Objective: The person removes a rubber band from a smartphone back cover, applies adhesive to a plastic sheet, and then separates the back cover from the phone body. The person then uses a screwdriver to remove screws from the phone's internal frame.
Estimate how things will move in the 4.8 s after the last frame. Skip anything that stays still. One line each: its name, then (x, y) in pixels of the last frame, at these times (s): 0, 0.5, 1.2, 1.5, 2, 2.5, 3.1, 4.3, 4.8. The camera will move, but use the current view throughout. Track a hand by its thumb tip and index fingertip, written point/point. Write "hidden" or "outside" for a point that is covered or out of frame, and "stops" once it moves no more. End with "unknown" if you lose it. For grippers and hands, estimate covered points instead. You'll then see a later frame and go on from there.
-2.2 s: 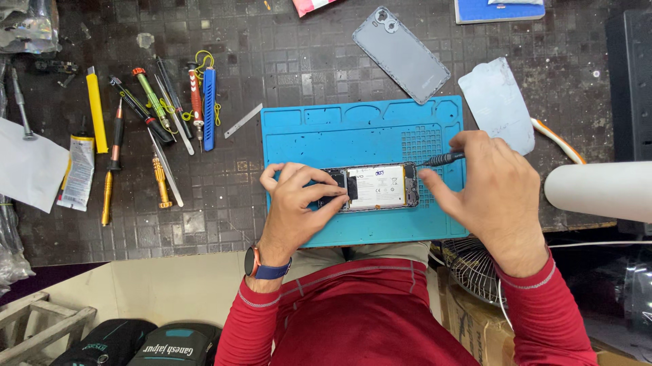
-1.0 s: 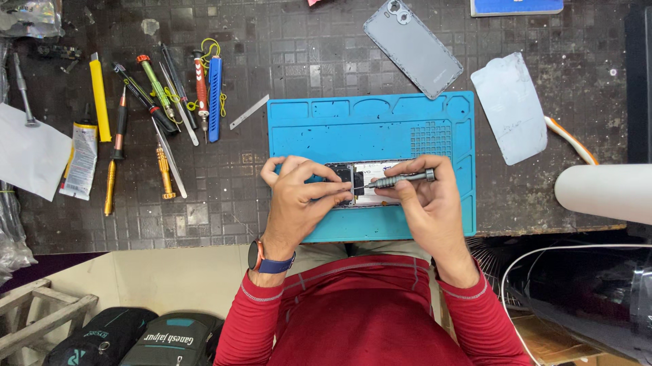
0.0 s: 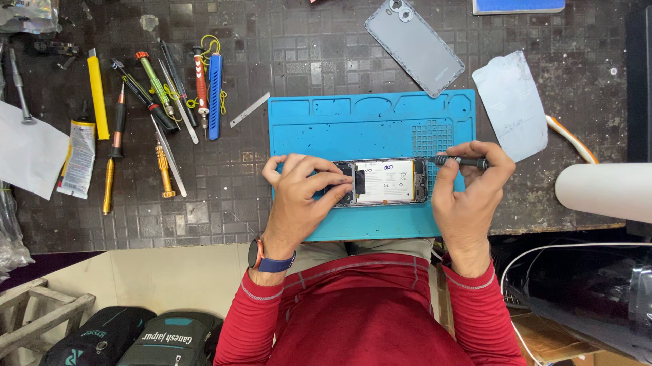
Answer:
gray metal precision screwdriver: (453, 161) (452, 160) (459, 164) (455, 165) (440, 156) (444, 148) (446, 151) (400, 176) (480, 190)
right hand: (451, 161)/(476, 147) (445, 160)/(470, 145) (434, 163)/(480, 149) (429, 162)/(471, 152) (440, 163)/(443, 145) (449, 162)/(455, 131) (450, 156)/(463, 134) (406, 174)/(426, 161) (460, 186)/(509, 178)

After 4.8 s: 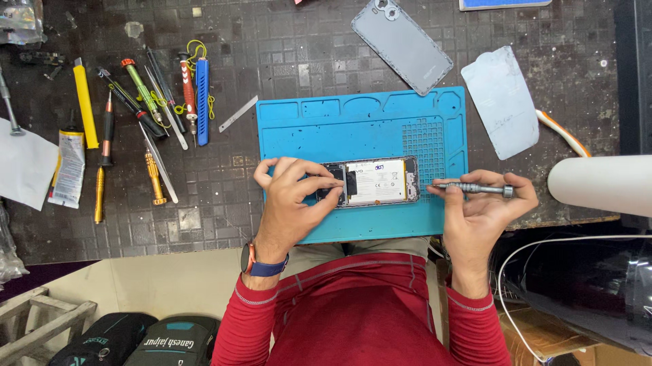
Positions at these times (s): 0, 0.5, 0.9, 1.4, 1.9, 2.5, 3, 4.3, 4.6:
gray metal precision screwdriver: (471, 188) (457, 188) (452, 189) (442, 185) (439, 183) (435, 182) (437, 181) (387, 181) (385, 183)
right hand: (451, 184)/(499, 175) (437, 187)/(482, 174) (430, 187)/(472, 174) (426, 181)/(445, 175) (427, 181)/(436, 175) (446, 196)/(443, 165) (433, 194)/(450, 164) (387, 181)/(403, 171) (385, 182)/(401, 172)

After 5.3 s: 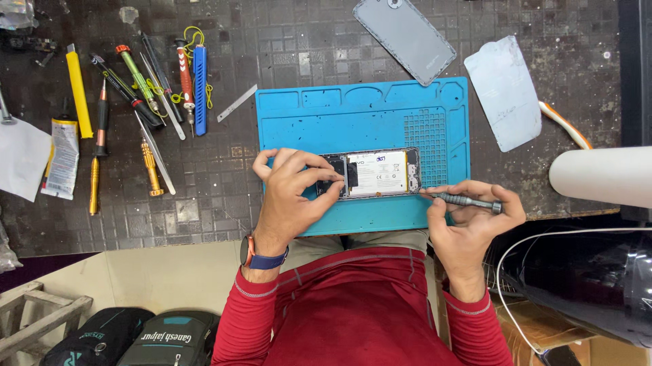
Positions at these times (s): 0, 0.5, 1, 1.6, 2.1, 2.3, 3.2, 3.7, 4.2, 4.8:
gray metal precision screwdriver: (461, 200) (439, 200) (436, 199) (439, 198) (442, 198) (443, 195) (390, 177) (400, 176) (465, 200) (463, 198)
right hand: (439, 197)/(490, 184) (423, 199)/(458, 196) (439, 213)/(443, 193) (444, 207)/(447, 187) (444, 213)/(453, 191) (434, 203)/(453, 181) (389, 181)/(406, 163) (396, 180)/(422, 157) (453, 199)/(500, 176) (450, 201)/(488, 181)

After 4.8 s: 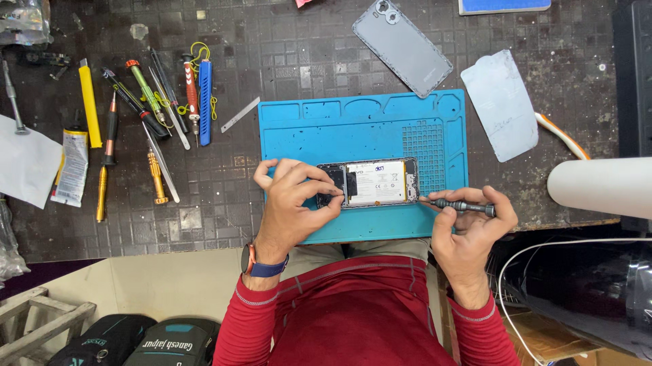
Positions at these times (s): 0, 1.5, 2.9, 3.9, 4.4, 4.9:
gray metal precision screwdriver: (458, 205) (441, 206) (443, 205) (445, 205) (445, 205) (454, 202)
right hand: (447, 208)/(482, 188) (441, 210)/(454, 200) (450, 220)/(457, 199) (448, 213)/(459, 192) (452, 219)/(462, 197) (447, 206)/(468, 188)

